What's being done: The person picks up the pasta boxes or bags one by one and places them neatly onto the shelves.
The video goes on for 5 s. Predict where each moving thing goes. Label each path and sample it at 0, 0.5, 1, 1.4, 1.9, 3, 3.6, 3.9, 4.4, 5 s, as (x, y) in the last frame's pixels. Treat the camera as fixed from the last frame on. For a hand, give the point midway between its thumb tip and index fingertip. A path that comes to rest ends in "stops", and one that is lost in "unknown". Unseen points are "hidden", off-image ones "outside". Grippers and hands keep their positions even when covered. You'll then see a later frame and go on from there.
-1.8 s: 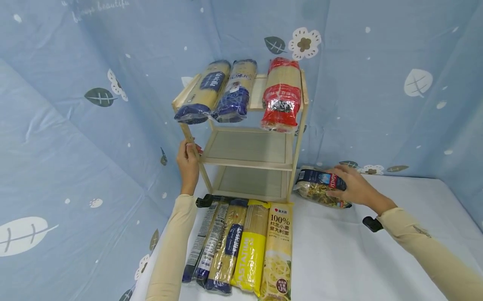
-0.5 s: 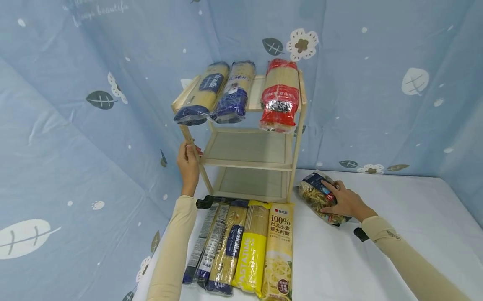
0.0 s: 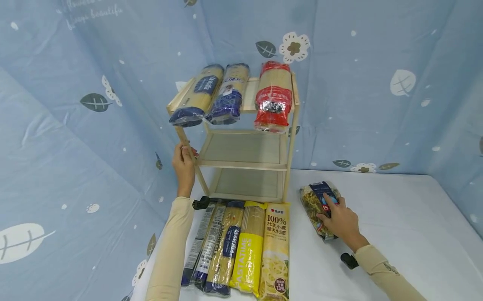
bag of tricolor fusilli with navy label: (323, 209) (322, 227) (319, 245) (316, 240) (290, 229) (255, 156) (256, 142) (259, 142) (260, 141) (264, 141)
right hand: (321, 206) (320, 223) (321, 238) (315, 232) (293, 221) (252, 144) (258, 128) (256, 130) (256, 132) (255, 136)

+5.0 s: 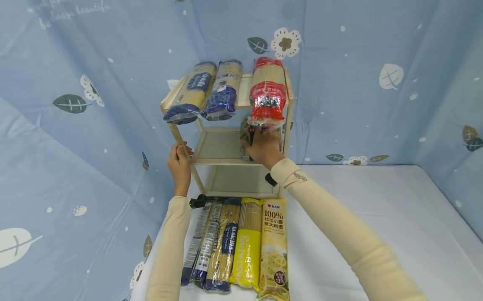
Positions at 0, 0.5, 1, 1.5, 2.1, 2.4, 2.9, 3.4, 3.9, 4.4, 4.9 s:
right hand: (249, 133) (252, 141) (256, 163) (265, 189) (269, 218) (267, 229) (263, 242) (269, 244) (272, 243) (273, 247) (266, 245)

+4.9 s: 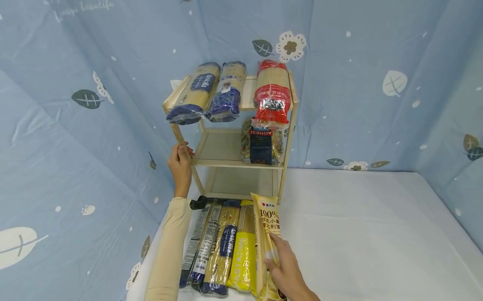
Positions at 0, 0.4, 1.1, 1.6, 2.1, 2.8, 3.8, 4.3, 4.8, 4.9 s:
pale gold 100% spaghetti pack: (269, 248) (259, 242) (241, 223) (231, 182) (226, 157) (227, 148) stops
left hand: (183, 145) (182, 144) (182, 145) (182, 145) (182, 145) (182, 145) (181, 145) (192, 194) (238, 228) (246, 236)
right hand: (266, 248) (255, 242) (236, 213) (223, 174) (221, 143) (222, 137) (227, 144) (278, 137) (292, 127) (292, 127)

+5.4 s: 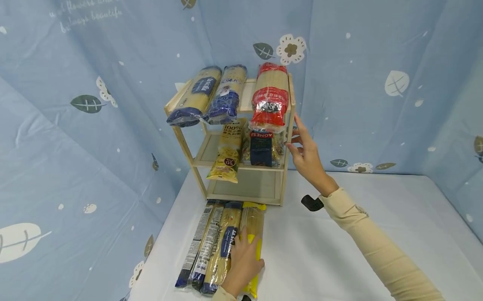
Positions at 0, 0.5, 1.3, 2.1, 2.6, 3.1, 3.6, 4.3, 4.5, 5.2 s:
bright yellow spaghetti pack: (248, 248) (250, 250) (253, 244) (259, 217) (263, 200) (268, 191) (271, 189) (270, 191) (270, 192) (266, 192)
left hand: (260, 250) (260, 248) (256, 239) (261, 212) (265, 195) (268, 186) (271, 184) (274, 189) (271, 192) (252, 213)

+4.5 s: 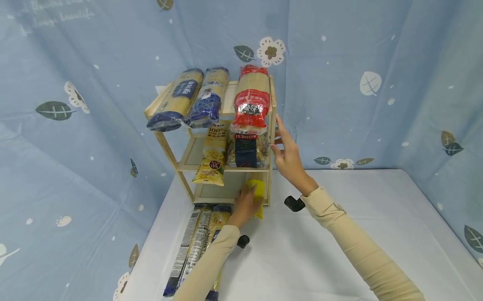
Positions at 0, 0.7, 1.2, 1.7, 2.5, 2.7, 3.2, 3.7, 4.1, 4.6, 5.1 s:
clear spaghetti pack with navy label: (216, 227) (216, 227) (216, 227) (215, 251) (217, 251) (216, 250) (216, 248) (216, 246) (215, 238) (221, 221) (226, 209)
left hand: (258, 193) (239, 214) (223, 234) (221, 253) (223, 254) (222, 252) (219, 248) (218, 244) (217, 236) (223, 220) (227, 208)

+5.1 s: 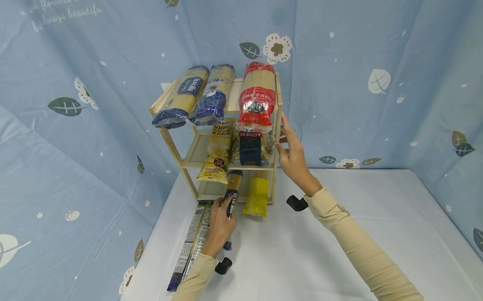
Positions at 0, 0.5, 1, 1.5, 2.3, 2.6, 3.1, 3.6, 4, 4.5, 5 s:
clear spaghetti pack with navy label: (229, 207) (233, 198) (236, 190) (240, 188) (239, 192) stops
left hand: (231, 206) (235, 196) (237, 187) (241, 184) (239, 189) (233, 193) (224, 204) (213, 216) (207, 224) (201, 236) (198, 239)

